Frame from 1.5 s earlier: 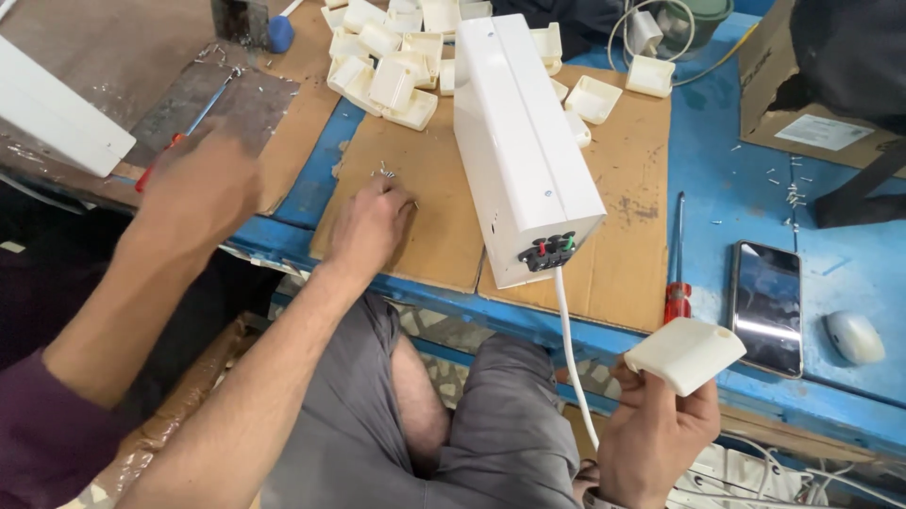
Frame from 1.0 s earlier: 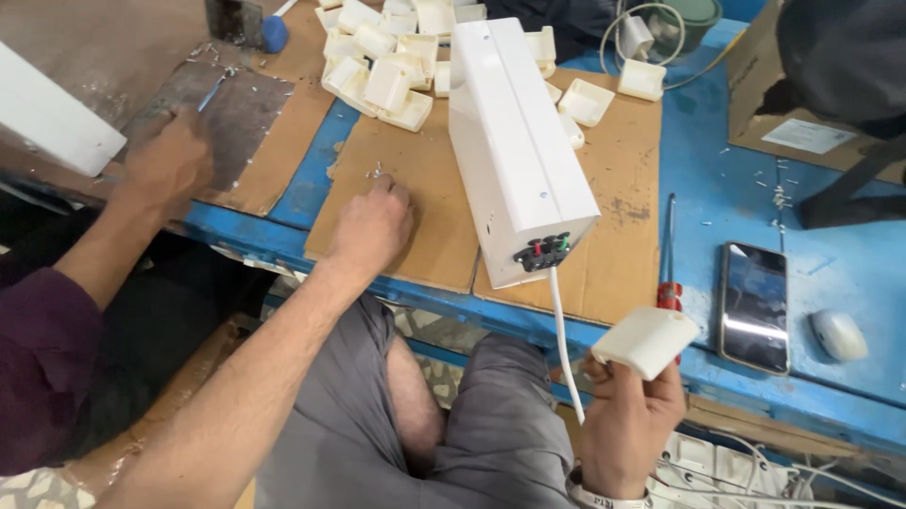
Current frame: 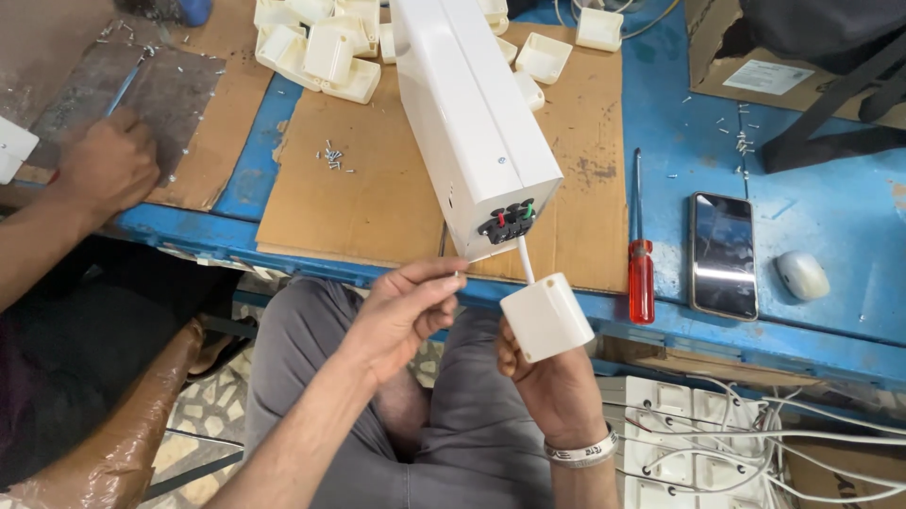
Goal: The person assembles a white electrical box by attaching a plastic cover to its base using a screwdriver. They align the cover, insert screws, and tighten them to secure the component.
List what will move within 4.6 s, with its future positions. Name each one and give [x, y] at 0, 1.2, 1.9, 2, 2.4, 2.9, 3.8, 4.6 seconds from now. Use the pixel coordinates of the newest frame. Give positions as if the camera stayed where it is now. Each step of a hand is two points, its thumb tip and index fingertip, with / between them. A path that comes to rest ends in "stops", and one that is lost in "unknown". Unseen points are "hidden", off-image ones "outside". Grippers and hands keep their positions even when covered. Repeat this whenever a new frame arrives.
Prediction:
white plastic cover: [546, 317] [516, 309] [467, 288] [461, 284] [454, 280] [455, 276] [447, 275] [425, 253]
red-handled screwdriver: [641, 247] [650, 249] [639, 380] [571, 392] [545, 397] [550, 399] [544, 402] [546, 391]
small silver screw: [459, 274] hidden hidden hidden [443, 274] [446, 275] [453, 277] [462, 253]
left hand: [448, 281]/[461, 268] [497, 305]/[505, 301] [436, 276]/[451, 280] [430, 271]/[446, 278] [427, 265]/[440, 273] [428, 264]/[442, 271] [448, 271]/[448, 276] [424, 274]/[409, 231]
right hand: [538, 327]/[518, 312] [636, 276]/[672, 248] [631, 400]/[619, 359] [581, 413]/[583, 372] [544, 420]/[550, 380] [547, 422]/[553, 380] [548, 413]/[550, 391] [545, 411]/[550, 375]

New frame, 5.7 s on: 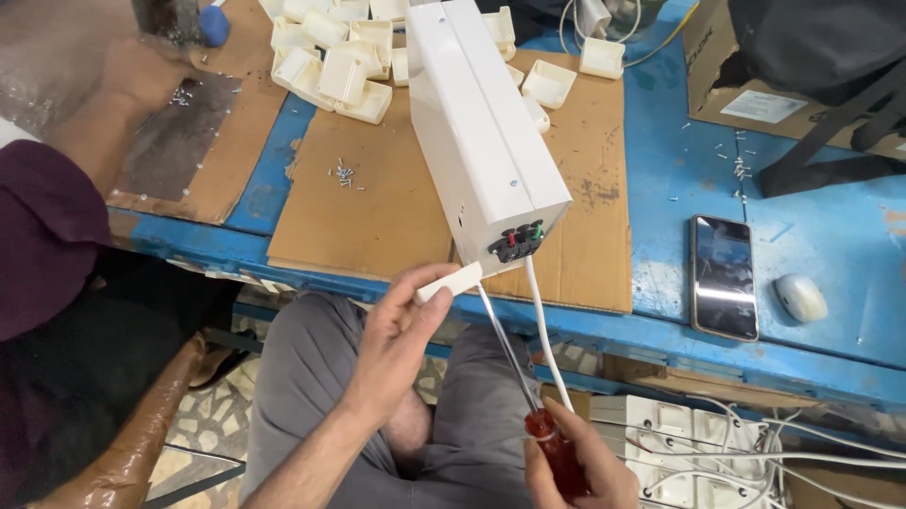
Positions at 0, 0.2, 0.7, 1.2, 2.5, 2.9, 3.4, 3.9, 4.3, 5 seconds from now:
white plastic cover: [450, 281] [477, 287] [534, 268] [529, 255] [528, 257] [527, 252] [531, 256] stops
red-handled screwdriver: [538, 418] [575, 432] [627, 422] [632, 412] [651, 411] [650, 409] [656, 405] [649, 406] stops
left hand: [447, 299]/[457, 274] [464, 304]/[482, 278] [519, 282]/[516, 265] [513, 268]/[515, 261] [516, 272]/[515, 264] [505, 272]/[510, 270] [497, 272]/[510, 265] stops
right hand: [535, 445]/[554, 404] [565, 457]/[588, 418] [615, 451]/[644, 412] [631, 433]/[665, 409] [648, 428]/[682, 405] [647, 426]/[677, 412] [658, 426]/[673, 411] [663, 420]/[664, 411] [651, 409]/[659, 410] [652, 413]/[668, 405]

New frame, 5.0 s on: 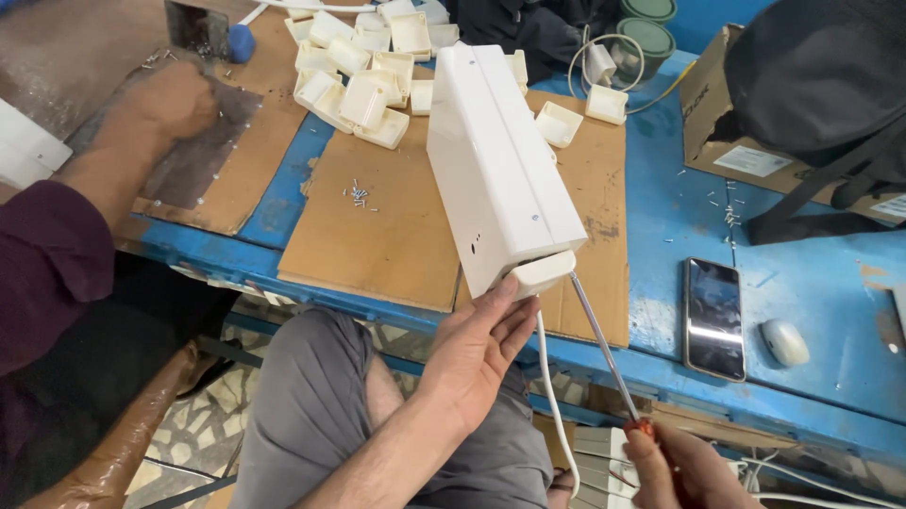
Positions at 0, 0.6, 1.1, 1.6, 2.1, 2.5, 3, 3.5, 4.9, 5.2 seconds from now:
red-handled screwdriver: [638, 424] [634, 441] [617, 440] [598, 439] [577, 438] [569, 446] [580, 436] [582, 450] [589, 455] [589, 442]
small silver screw: hidden hidden hidden hidden [483, 289] [478, 288] [475, 291] [499, 298] hidden hidden
left hand: [501, 287]/[516, 284] [492, 307]/[516, 307] [380, 209]/[375, 195] [374, 206]/[363, 202] [463, 284]/[468, 285] [460, 277]/[481, 284] [462, 278]/[473, 288] [491, 286]/[500, 298] [519, 292]/[529, 301] [517, 289]/[522, 294]

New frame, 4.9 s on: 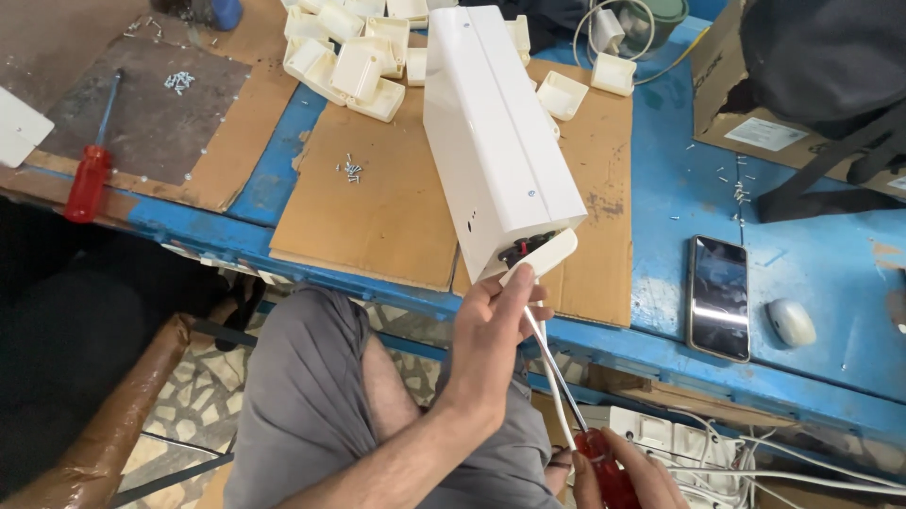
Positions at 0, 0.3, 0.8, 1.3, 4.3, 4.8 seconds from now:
white plastic cover: [542, 256] [538, 255] [532, 258] [527, 261] [547, 221] [547, 221]
red-handled screwdriver: [589, 438] [589, 426] [586, 432] [591, 427] [610, 373] [600, 375]
right hand: [585, 451]/[613, 429] [582, 450]/[603, 423] [588, 445]/[606, 422] [581, 437]/[607, 417] [616, 387]/[609, 385] [609, 388]/[618, 377]

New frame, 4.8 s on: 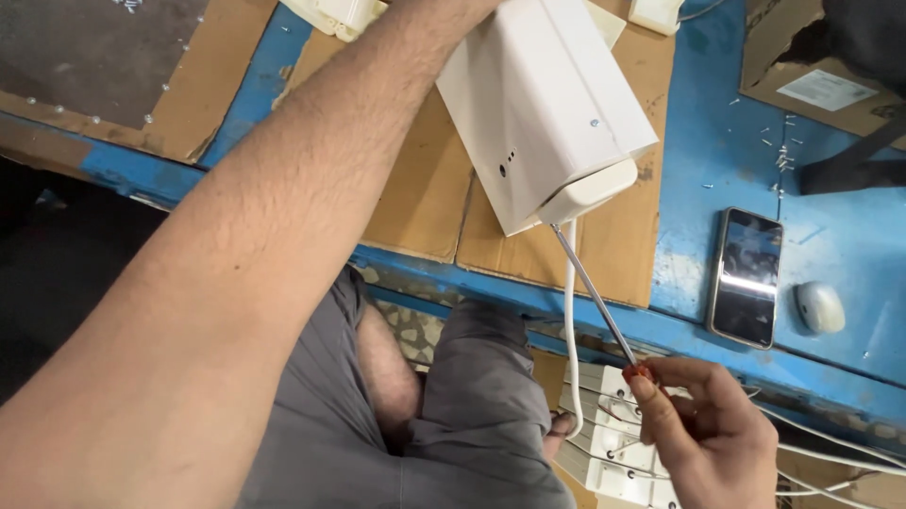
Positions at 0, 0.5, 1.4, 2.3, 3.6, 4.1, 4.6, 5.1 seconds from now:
right hand: [648, 388]/[658, 373] [641, 391]/[667, 359] [637, 397]/[656, 367] [652, 379]/[631, 377] [642, 387]/[645, 377] [643, 383]/[641, 376] [649, 375]/[634, 370] [646, 378]/[641, 375]

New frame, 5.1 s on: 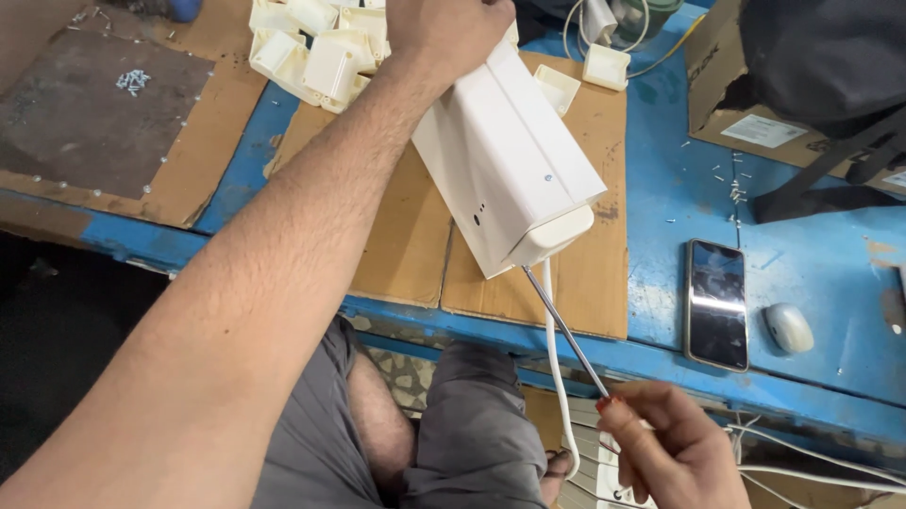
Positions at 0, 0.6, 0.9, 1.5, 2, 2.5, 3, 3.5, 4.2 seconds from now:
red-handled screwdriver: [609, 402] [611, 399] [610, 401] [604, 399] [604, 399] [607, 403] [601, 403] [600, 404] [697, 385]
right hand: [619, 405]/[616, 403] [612, 410]/[621, 402] [609, 414]/[621, 401] [617, 396]/[613, 404] [608, 409]/[609, 399] [601, 416]/[612, 402] [595, 414]/[609, 400] [602, 410]/[604, 405] [721, 416]/[731, 393]

